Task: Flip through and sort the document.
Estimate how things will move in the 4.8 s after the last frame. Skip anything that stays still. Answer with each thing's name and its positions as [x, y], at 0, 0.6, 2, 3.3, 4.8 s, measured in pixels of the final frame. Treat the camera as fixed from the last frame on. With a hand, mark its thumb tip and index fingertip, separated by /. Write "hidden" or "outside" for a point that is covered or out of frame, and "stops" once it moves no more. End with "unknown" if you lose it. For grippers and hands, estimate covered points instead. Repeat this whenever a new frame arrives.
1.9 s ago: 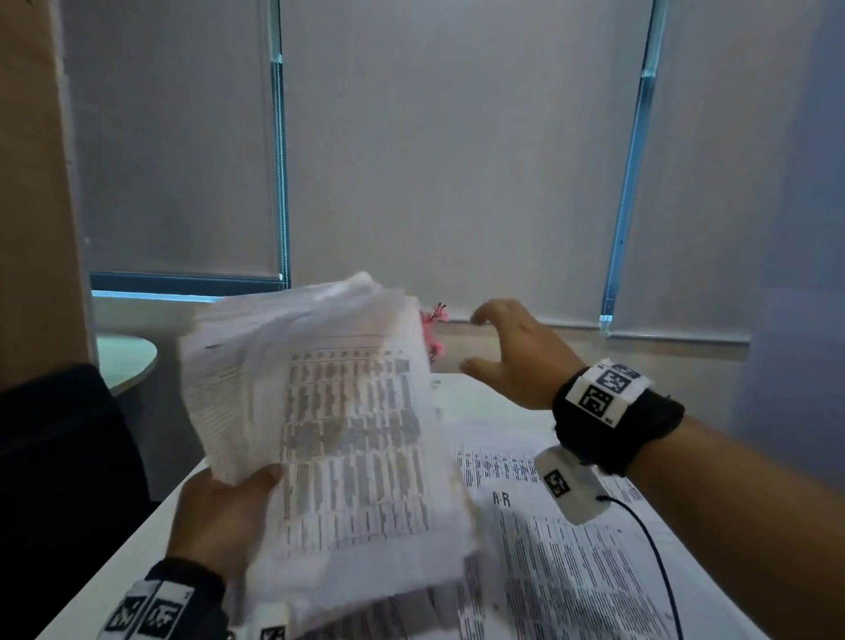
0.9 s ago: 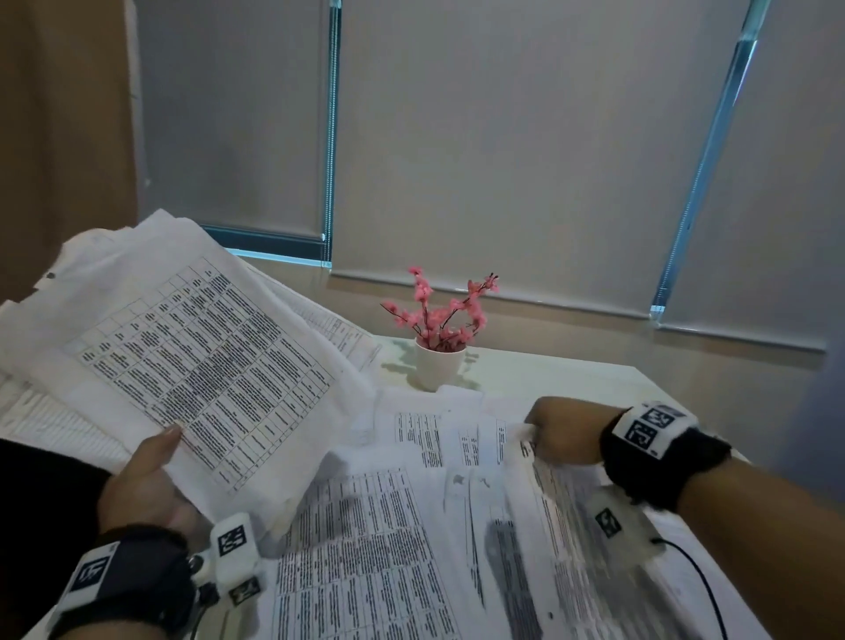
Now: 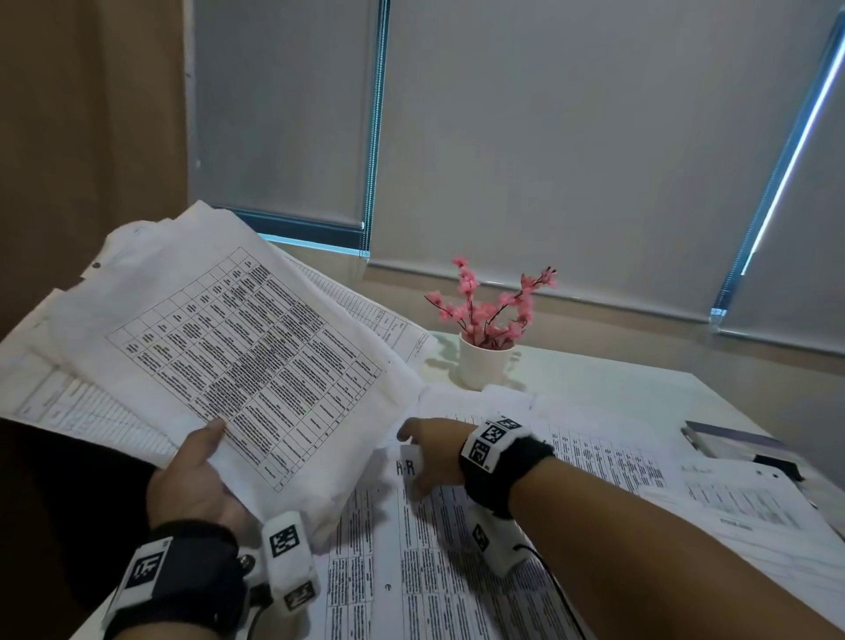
thick stack of printed papers: [231, 369] [255, 365] [649, 423] [597, 413] [313, 394]
printed sheet marked HR: [462, 554] [546, 566] outside [768, 436] [334, 396]
sheet with dense text table: [350, 561] [438, 543] hidden hidden hidden
left hand: [224, 416]/[243, 422] [245, 406]/[246, 416] [558, 407]/[575, 388] [528, 347]/[507, 329] [297, 437]/[293, 439]
right hand: [412, 497]/[404, 437] [520, 504]/[515, 485] [710, 291]/[741, 252] [682, 390]/[691, 361] [715, 572]/[715, 519]

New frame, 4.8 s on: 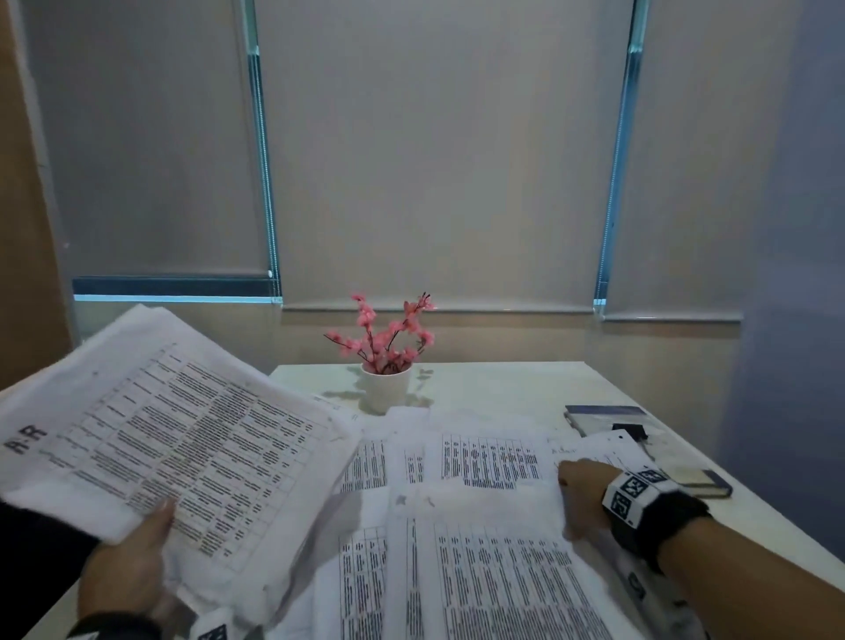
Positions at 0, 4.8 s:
thick stack of printed papers: [185, 455] [205, 455]
printed sheet marked HR: [185, 455] [205, 455]
sheet with dense text table: [515, 581] [545, 580]
left hand: [165, 501]/[170, 503] [183, 499]/[181, 519]
right hand: [563, 534]/[566, 488] [501, 481]/[491, 467]

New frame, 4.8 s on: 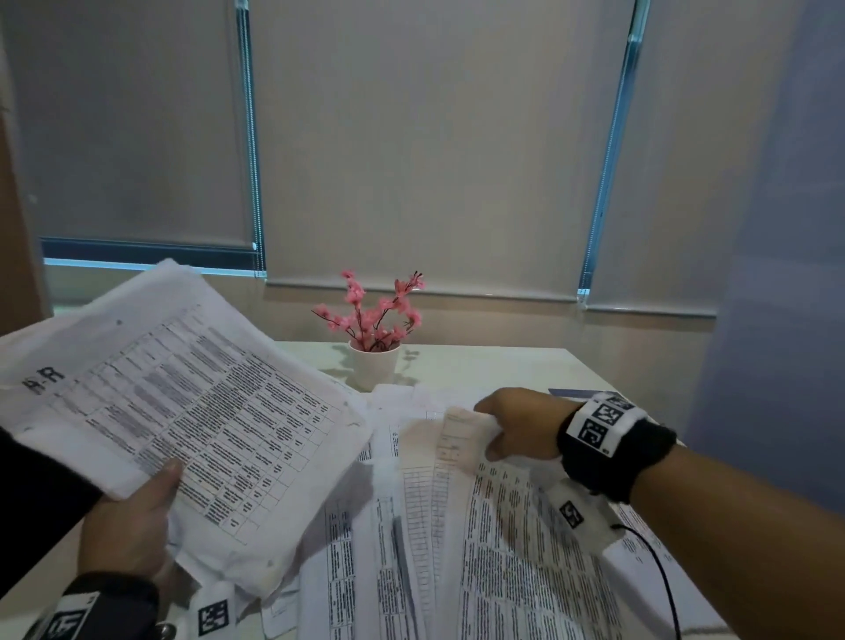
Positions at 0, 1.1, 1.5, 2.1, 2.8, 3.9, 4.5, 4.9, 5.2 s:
thick stack of printed papers: [191, 422] [433, 389] [423, 402] [388, 360] [408, 353] [377, 453] [389, 432] [369, 464] [395, 463]
sheet with dense text table: [528, 548] [460, 418] [436, 423] [391, 367] [408, 353] [377, 453] [389, 432] [369, 464] [395, 463]
left hand: [169, 465]/[165, 487] [408, 396]/[380, 379] [353, 386]/[370, 369] [369, 397]/[346, 350] [325, 427]/[311, 434] [285, 492]/[273, 440] [272, 454]/[262, 434] [259, 476]/[245, 396] [421, 419]/[401, 322]
right hand: [490, 455]/[482, 441] [462, 276]/[471, 265] [467, 288]/[497, 239] [441, 343]/[448, 337] [472, 347]/[472, 329] [489, 391]/[493, 332] [280, 454]/[241, 366] [475, 392]/[473, 382] [468, 381]/[460, 382]

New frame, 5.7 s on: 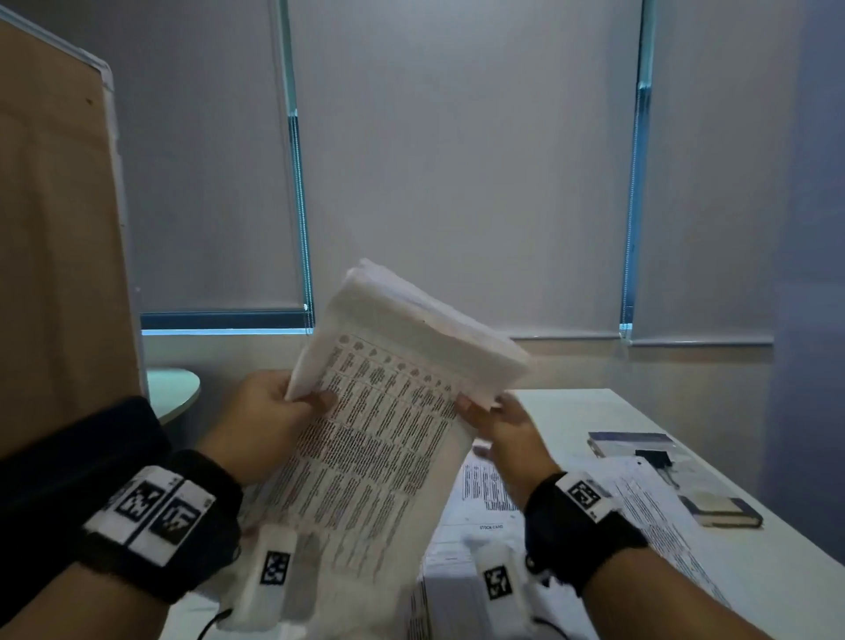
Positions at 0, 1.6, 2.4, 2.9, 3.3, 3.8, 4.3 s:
thick stack of printed papers: [370, 449] [190, 484] [192, 484] [193, 485] [192, 482] [275, 452] [355, 442]
sheet with dense text table: [370, 449] [190, 484] [192, 484] [193, 485] [192, 482] hidden hidden
stock card grid sheet: hidden [483, 619] [474, 631] [445, 624] [444, 617] [421, 542] [417, 489]
left hand: [329, 394]/[340, 401] [166, 506]/[174, 521] [181, 514]/[170, 508] [183, 512]/[168, 510] [182, 516]/[173, 504] [248, 468]/[246, 454] [322, 435]/[349, 457]
right hand: [450, 400]/[466, 390] [487, 558]/[474, 515] [442, 573]/[433, 516] [435, 533]/[433, 518] [430, 538]/[423, 502] [417, 442]/[412, 434] [406, 349]/[413, 346]

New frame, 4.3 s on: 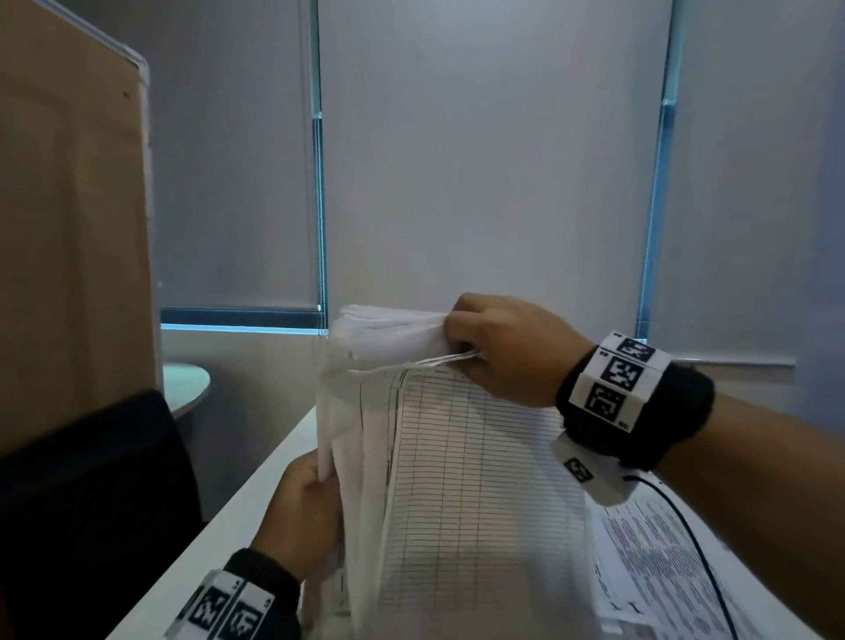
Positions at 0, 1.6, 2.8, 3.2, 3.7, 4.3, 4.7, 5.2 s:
thick stack of printed papers: [396, 449] hidden [238, 472] [228, 472] [201, 464] [196, 470] [209, 458] [314, 398]
stock card grid sheet: [475, 501] hidden [243, 461] [233, 461] [200, 459] [196, 464] [214, 452] [327, 397]
printed sheet marked IT: [660, 561] hidden [533, 535] [511, 568] [466, 552] [456, 556] [463, 549] [460, 499]

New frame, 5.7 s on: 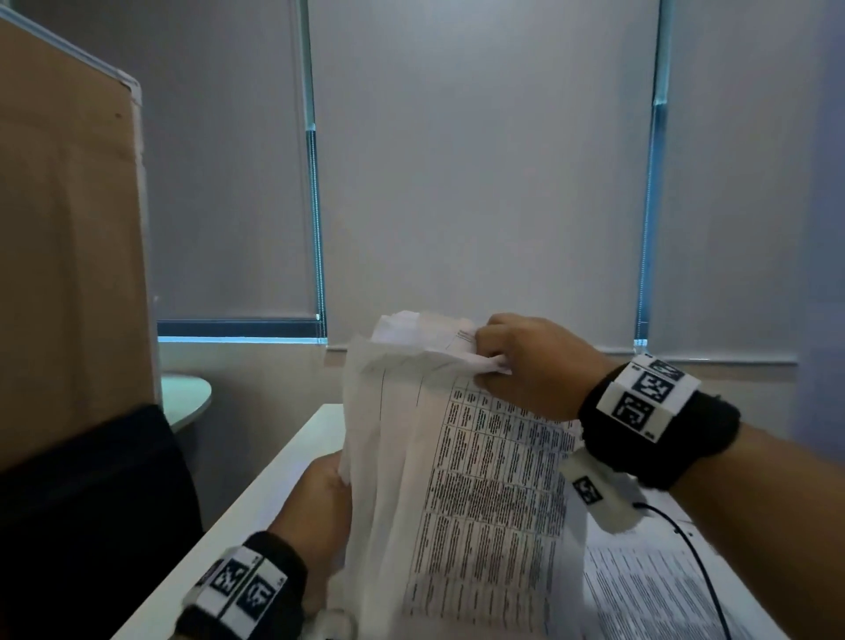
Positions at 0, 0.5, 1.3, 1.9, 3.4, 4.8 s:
thick stack of printed papers: [436, 462] [455, 499] [421, 441] [453, 436] [394, 534] [426, 530]
printed sheet marked IT: [488, 508] [475, 520] [431, 452] [451, 447] [394, 534] [426, 535]
left hand: [375, 471]/[412, 490] [403, 466]/[398, 450] [369, 457]/[349, 417] [362, 501]/[345, 500] [309, 555]/[315, 506] [447, 467]/[448, 447]
right hand: [476, 375]/[485, 373] [474, 386]/[482, 385] [472, 418]/[474, 398] [499, 420]/[504, 404] [466, 473]/[458, 399] [500, 459]/[490, 457]

